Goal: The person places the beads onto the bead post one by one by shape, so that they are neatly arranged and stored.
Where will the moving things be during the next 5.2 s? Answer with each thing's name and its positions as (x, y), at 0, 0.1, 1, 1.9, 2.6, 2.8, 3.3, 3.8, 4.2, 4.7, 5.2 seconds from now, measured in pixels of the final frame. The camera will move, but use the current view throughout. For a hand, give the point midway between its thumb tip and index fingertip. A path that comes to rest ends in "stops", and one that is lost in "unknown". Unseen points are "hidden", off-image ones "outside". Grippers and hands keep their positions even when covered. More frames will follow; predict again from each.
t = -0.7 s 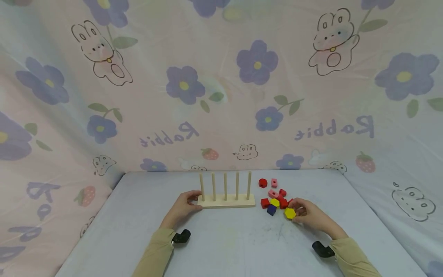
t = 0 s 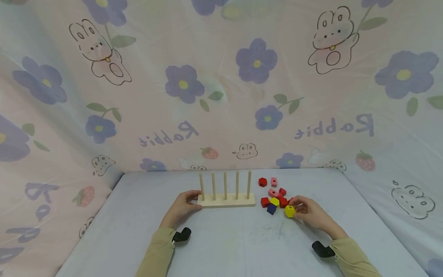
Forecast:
yellow hexagonal bead: (290, 212) (290, 207) (218, 169) (200, 172) (202, 185) (203, 192) (203, 198) stops
right hand: (294, 211) (294, 207) (221, 169) (202, 172) (205, 184) (206, 192) (210, 196) (229, 205) (264, 190) (271, 180) (266, 180)

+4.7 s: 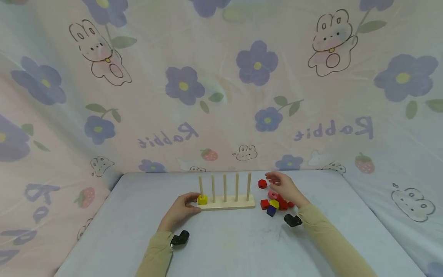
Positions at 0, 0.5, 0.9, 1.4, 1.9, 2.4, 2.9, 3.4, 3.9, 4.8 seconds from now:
red hexagonal bead: (262, 184) (262, 184) (261, 187) (261, 187) (261, 188) (261, 182) (264, 159) (235, 157) (206, 169) (199, 173)
right hand: (270, 181) (265, 182) (264, 184) (262, 188) (262, 189) (262, 183) (265, 158) (237, 157) (207, 169) (200, 172)

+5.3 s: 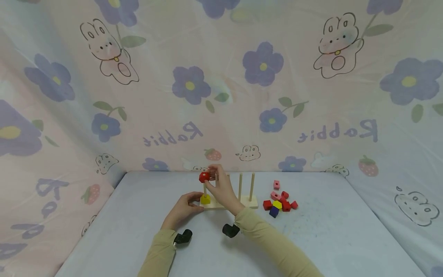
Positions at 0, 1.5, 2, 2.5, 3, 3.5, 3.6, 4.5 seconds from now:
red hexagonal bead: (205, 177) (205, 194) stops
right hand: (208, 175) (225, 201) (260, 194) (286, 194) (283, 203) (281, 205) stops

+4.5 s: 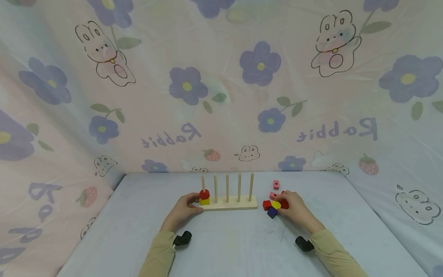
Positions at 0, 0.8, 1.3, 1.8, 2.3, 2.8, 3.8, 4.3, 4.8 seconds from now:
yellow hexagonal bead: (276, 205) (276, 206) (272, 190) (250, 174) (226, 170) (209, 171) (204, 179) (204, 188) (204, 189)
right hand: (279, 207) (277, 209) (274, 192) (252, 177) (228, 173) (210, 173) (206, 179) (207, 188) (216, 191)

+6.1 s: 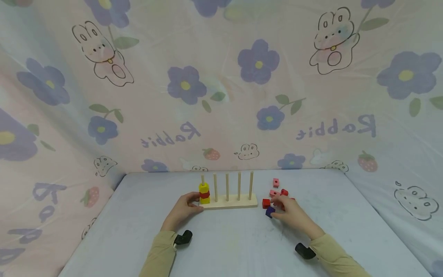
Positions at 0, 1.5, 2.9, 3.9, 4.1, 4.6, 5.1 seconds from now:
dark blue cube bead: (270, 212) (232, 171) (213, 171) (216, 197) stops
right hand: (273, 210) (236, 173) (217, 172) (219, 197) (220, 197) (223, 196) (241, 200)

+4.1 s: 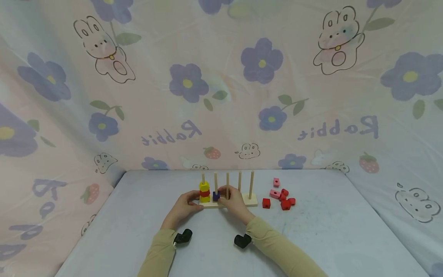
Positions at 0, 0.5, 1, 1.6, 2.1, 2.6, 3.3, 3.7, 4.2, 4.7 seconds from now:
red cube bead: (267, 203) (267, 203) (267, 203) (267, 203) (265, 203) (264, 203) (264, 181) (259, 167) (237, 165) (222, 166)
right hand: (220, 196) (224, 195) (242, 200) (272, 201) (266, 201) (266, 204) (268, 181) (263, 167) (241, 165) (225, 166)

